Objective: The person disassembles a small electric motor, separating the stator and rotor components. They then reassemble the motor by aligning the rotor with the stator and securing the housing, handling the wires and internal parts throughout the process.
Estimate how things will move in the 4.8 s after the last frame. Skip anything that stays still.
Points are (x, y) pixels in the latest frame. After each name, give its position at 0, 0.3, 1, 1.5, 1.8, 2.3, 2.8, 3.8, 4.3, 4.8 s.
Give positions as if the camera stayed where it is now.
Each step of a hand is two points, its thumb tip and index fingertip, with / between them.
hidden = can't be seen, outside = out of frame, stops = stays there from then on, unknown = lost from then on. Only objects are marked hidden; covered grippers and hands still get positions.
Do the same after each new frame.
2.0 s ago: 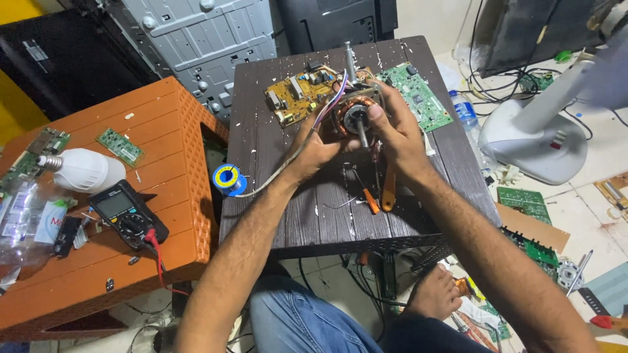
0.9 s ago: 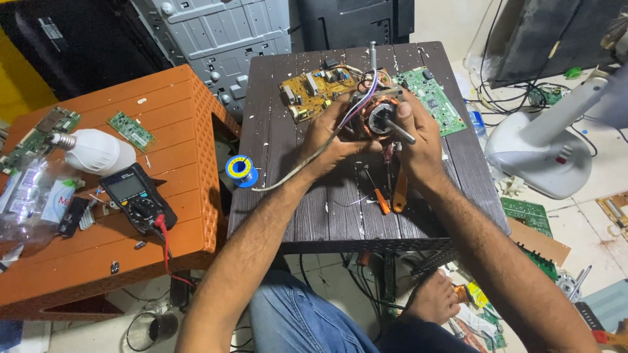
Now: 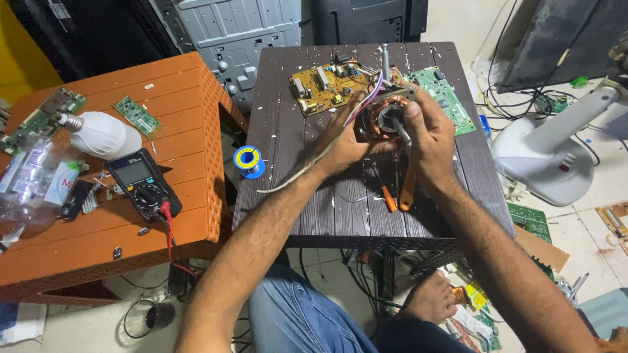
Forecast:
motor stator with copper windings, housing and wires: (386, 114) (388, 115) (381, 115) (385, 116) (386, 118) (390, 120) (387, 123) (396, 137) stops
motor rotor with steel shaft: (391, 119) (393, 119) (387, 122) (389, 123) (392, 123) (397, 120) (399, 127) (401, 143) stops
left hand: (407, 147)/(383, 92) (405, 149)/(380, 91) (394, 147)/(378, 83) (406, 151)/(381, 94) (401, 150)/(382, 93) (404, 143)/(384, 90) (397, 141)/(379, 100) (404, 166)/(390, 111) (400, 160)/(384, 109) (405, 162)/(389, 109)
right hand: (414, 104)/(408, 82) (415, 104)/(409, 82) (403, 109)/(400, 81) (406, 106)/(397, 87) (409, 106)/(395, 92) (380, 111)/(382, 102) unknown

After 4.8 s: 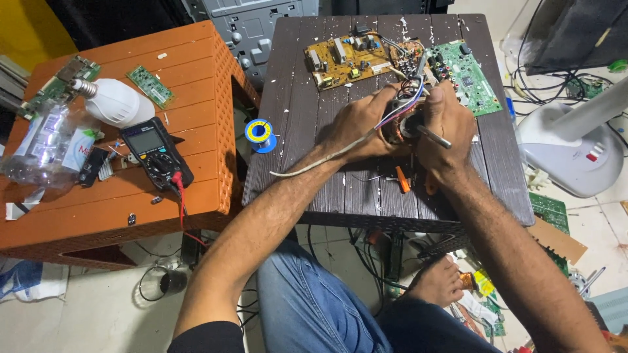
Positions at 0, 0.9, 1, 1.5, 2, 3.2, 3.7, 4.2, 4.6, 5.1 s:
motor stator with copper windings, housing and wires: (408, 118) (410, 112) (409, 111) (406, 105) (407, 97) (414, 93) (420, 83) (411, 87) (414, 89) (405, 84)
motor rotor with steel shaft: (414, 126) (416, 124) (415, 124) (411, 123) (415, 116) (419, 112) (433, 105) (428, 107) (428, 109) (419, 108)
left hand: (418, 147)/(404, 90) (418, 145)/(406, 86) (419, 145)/(408, 85) (406, 130)/(406, 72) (410, 115)/(400, 67) (404, 102)/(411, 62) (428, 83)/(411, 69) (414, 82)/(400, 86) (393, 73)/(407, 78) (414, 90)/(399, 84)
right hand: (440, 93)/(426, 109) (445, 91)/(423, 97) (443, 92)/(420, 95) (429, 94)/(416, 90) (435, 133)/(437, 120) (430, 133)/(424, 141) (450, 123)/(438, 138) (448, 124)/(436, 151) (445, 124)/(434, 143) (427, 132)/(436, 137)

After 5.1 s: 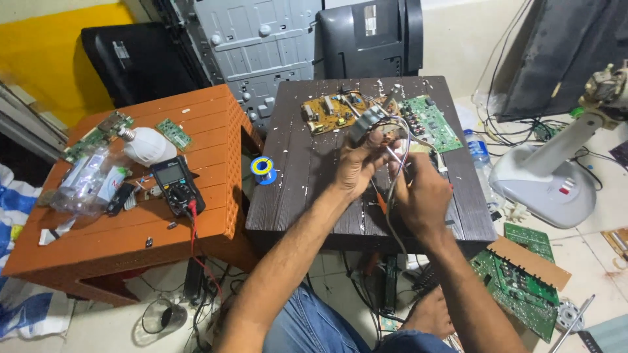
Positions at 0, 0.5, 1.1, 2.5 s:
motor stator with copper windings, housing and wires: (374, 127) (369, 131) (318, 122) (321, 130)
motor rotor with steel shaft: (386, 145) (381, 147) (377, 161) (377, 171)
left hand: (381, 131)/(370, 127) (370, 131)/(366, 125) (306, 109)/(323, 116) (345, 129)/(304, 121)
right hand: (394, 165)/(402, 169) (396, 167)/(397, 172) (406, 162)/(401, 177) (415, 159)/(414, 154)

